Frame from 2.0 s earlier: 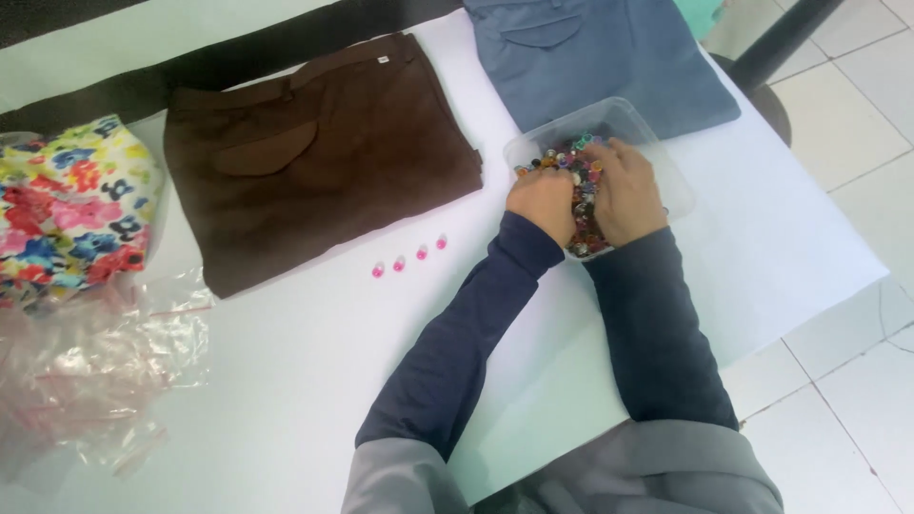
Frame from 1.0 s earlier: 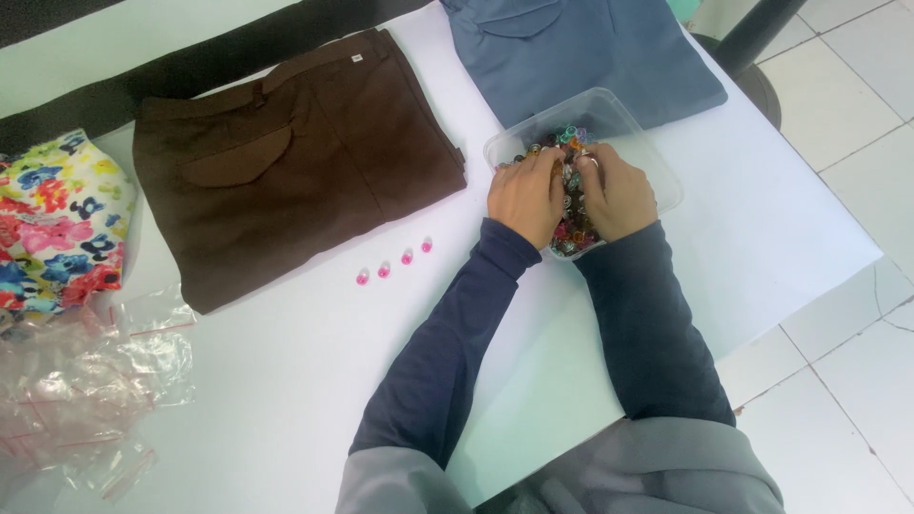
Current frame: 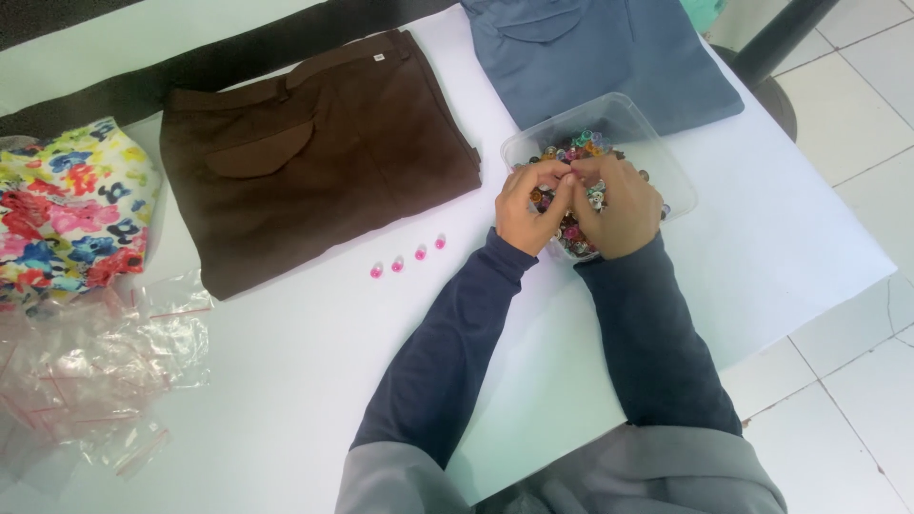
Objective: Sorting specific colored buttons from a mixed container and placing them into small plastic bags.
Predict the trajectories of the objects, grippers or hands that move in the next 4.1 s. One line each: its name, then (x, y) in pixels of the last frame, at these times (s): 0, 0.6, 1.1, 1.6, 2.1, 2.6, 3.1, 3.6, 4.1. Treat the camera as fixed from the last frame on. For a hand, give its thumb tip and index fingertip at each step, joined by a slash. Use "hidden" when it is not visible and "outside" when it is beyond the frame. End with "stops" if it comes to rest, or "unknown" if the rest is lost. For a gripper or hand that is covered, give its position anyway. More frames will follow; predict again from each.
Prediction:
pink button: (570, 174) (446, 270) (368, 303) (350, 288) (350, 289) hidden hidden hidden (346, 292)
left hand: (570, 175)/(569, 166) (443, 270)/(445, 262) (370, 307)/(369, 299) (353, 295)/(355, 287) (352, 298)/(353, 285) (377, 282)/(369, 269) (372, 286)/(366, 280) (370, 288)/(366, 279) (352, 298)/(349, 277)
right hand: (575, 177)/(574, 169) (464, 280)/(448, 268) (389, 315)/(372, 304) (407, 275)/(403, 240) (427, 266)/(422, 253) (428, 263)/(422, 255) (423, 267)/(417, 250) (421, 270)/(417, 249) (441, 253)/(437, 246)

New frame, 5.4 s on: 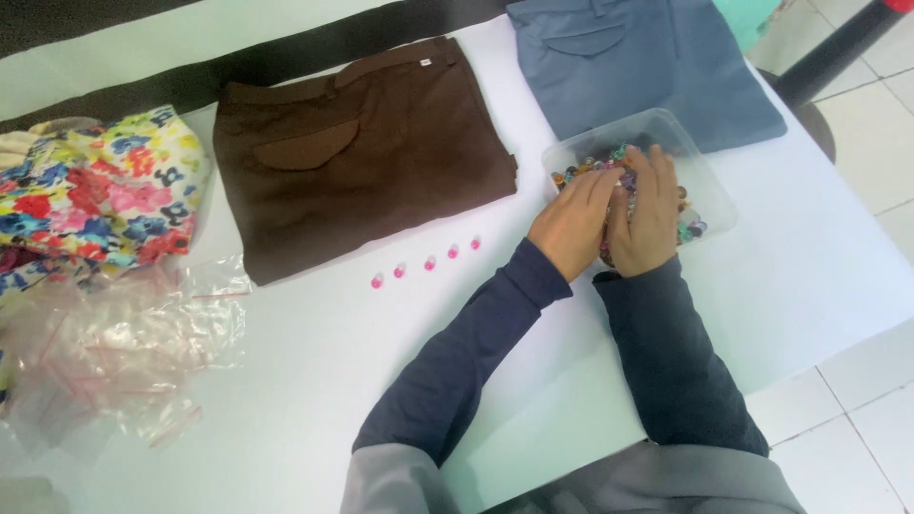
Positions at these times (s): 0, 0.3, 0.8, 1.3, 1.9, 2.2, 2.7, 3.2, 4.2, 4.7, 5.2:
left hand: (601, 209)/(618, 171) (605, 225)/(605, 198) (603, 221)/(599, 217) (617, 211)/(619, 161) (592, 221)/(579, 206) (606, 222)/(602, 191) (565, 222)/(577, 197) (452, 300)/(453, 293) (439, 289)/(433, 278) (438, 292)/(435, 283) (483, 300)/(488, 287)
right hand: (622, 188)/(631, 151) (609, 212)/(612, 179) (620, 209)/(612, 185) (651, 182)/(634, 163) (617, 226)/(609, 209) (622, 194)/(624, 184) (570, 214)/(574, 219) (461, 296)/(461, 293) (447, 279)/(445, 273) (451, 291)/(446, 276) (496, 254)/(498, 250)

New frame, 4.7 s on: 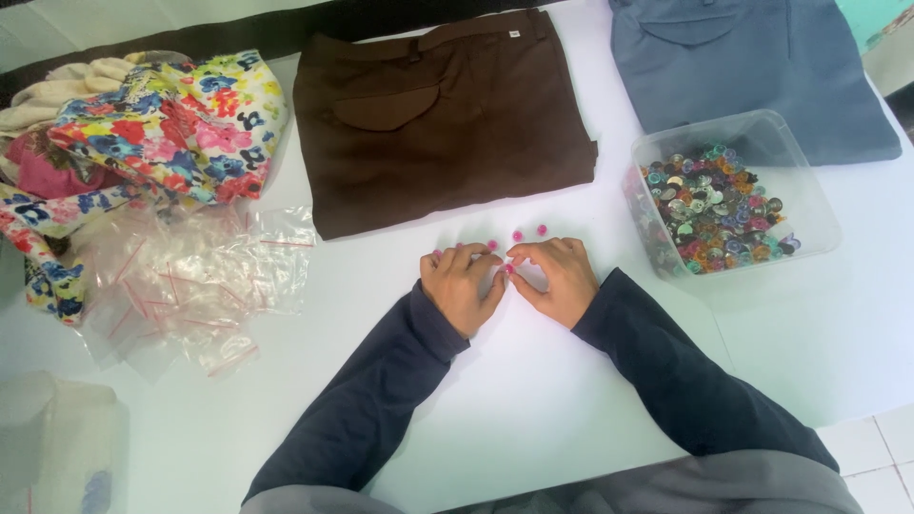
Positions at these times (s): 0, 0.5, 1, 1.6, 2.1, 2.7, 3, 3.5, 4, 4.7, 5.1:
pink button: hidden hidden hidden hidden hidden (717, 170) (681, 183) (674, 182) (534, 277) (479, 275) (480, 273)
left hand: (499, 273)/(497, 264) (549, 287)/(557, 275) (654, 222)/(655, 217) (651, 207)/(650, 213) (677, 182)/(676, 170) (674, 199)/(682, 170) (682, 191)/(685, 165) (677, 189)/(680, 168) (537, 288)/(540, 269) (475, 280)/(479, 270) (477, 280)/(484, 270)
right hand: (511, 274)/(509, 258) (577, 242)/(579, 238) (651, 232)/(662, 196) (655, 235)/(662, 204) (716, 190)/(708, 175) (714, 185)/(717, 160) (690, 180)/(694, 175) (678, 182)/(686, 175) (540, 282)/(539, 272) (504, 277)/(500, 264) (507, 273)/(509, 262)

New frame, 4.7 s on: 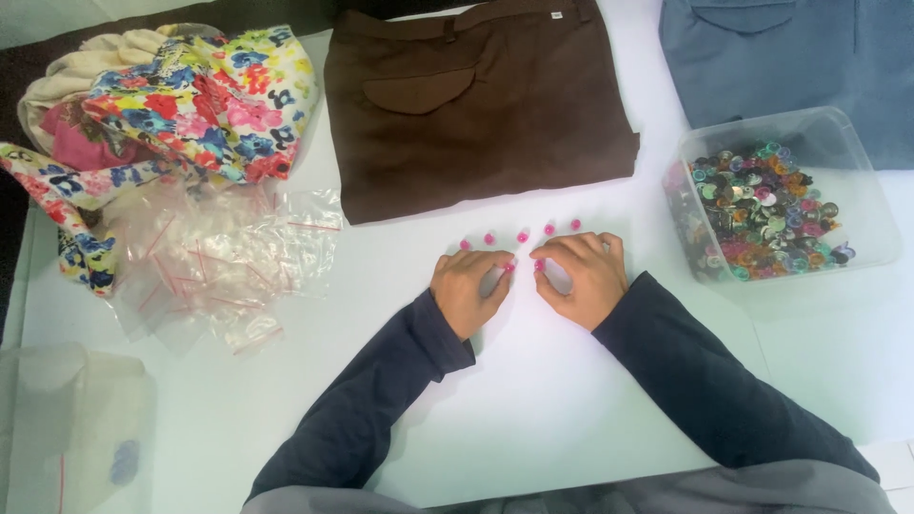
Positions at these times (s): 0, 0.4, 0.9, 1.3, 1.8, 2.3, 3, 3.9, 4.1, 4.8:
small clear zip bag: hidden hidden hidden hidden hidden hidden hidden (405, 301) (454, 282) (506, 269)
left hand: (505, 272)/(510, 263) (508, 273)/(515, 263) (493, 266)/(487, 241) (469, 250)/(465, 243) (468, 255)/(455, 234) (373, 322)/(351, 297) (308, 284)/(291, 272) (376, 312)/(382, 307) (417, 284)/(426, 278) (491, 273)/(469, 241)
right hand: (535, 271)/(532, 257) (538, 267)/(541, 256) (562, 242)/(566, 223) (574, 232)/(576, 220) (566, 235)/(577, 212) (423, 332)/(411, 311) (323, 274)/(305, 251) (433, 274)/(428, 273) (491, 275)/(487, 274) (520, 250)/(541, 234)

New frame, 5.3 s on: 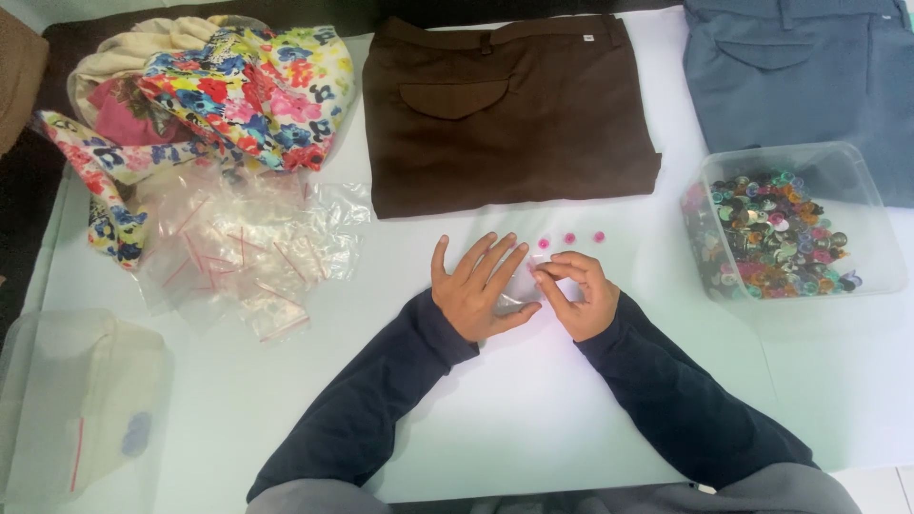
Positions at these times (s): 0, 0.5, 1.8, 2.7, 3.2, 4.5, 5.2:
pink button: (526, 270) (526, 270) (526, 270) (526, 270) hidden hidden (472, 252)
small clear zip bag: (517, 286) (505, 268) (505, 279) (506, 284) (488, 260) (519, 316) (453, 241)
left hand: (534, 298)/(527, 250) (518, 277)/(503, 231) (527, 295)/(510, 239) (522, 286)/(519, 252) (516, 278)/(479, 215) (550, 327)/(549, 285) (427, 234)/(443, 200)
right hand: (538, 271)/(555, 258) (520, 284)/(529, 267) (528, 288)/(528, 289) (522, 280)/(524, 282) (529, 275)/(522, 271) (546, 312)/(536, 314) (552, 266)/(555, 245)

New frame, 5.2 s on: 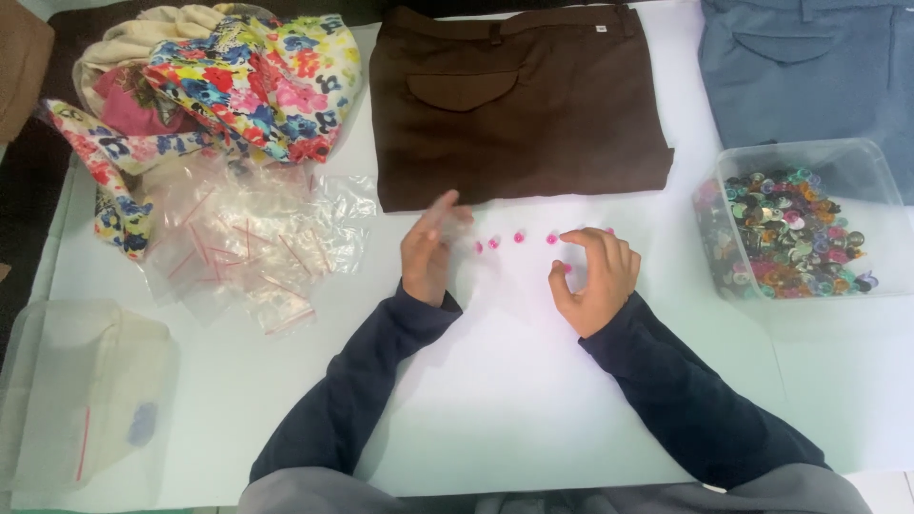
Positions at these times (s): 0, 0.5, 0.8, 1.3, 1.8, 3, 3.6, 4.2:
pink button: (518, 237) (518, 237) (518, 237) (518, 237) (518, 237) (487, 242) (459, 272) (503, 294)
pink button: (494, 243) (494, 243) (494, 243) (494, 243) (494, 243) hidden (455, 270) (499, 293)
pink button: (567, 267) (548, 262) (545, 285) hidden hidden hidden (461, 277) (506, 297)
pink button: (478, 247) hidden hidden hidden (476, 247) hidden (453, 275) (495, 295)
small clear zip bag: (460, 236) (487, 289) (506, 289) (490, 273) (449, 236) (473, 268) (459, 248) (510, 267)
left hand: (433, 228)/(450, 194) (511, 296)/(488, 254) (525, 296)/(521, 256) (521, 284)/(486, 229) (454, 233)/(412, 205) (464, 228)/(467, 221) (433, 220)/(440, 210) (494, 244)/(494, 237)
right hand: (559, 263)/(563, 240) (547, 264)/(550, 254) (545, 288)/(550, 281) (550, 295)/(543, 274) (504, 283)/(504, 243) (498, 264)/(492, 240) (493, 263)/(485, 254) (537, 242)/(542, 234)

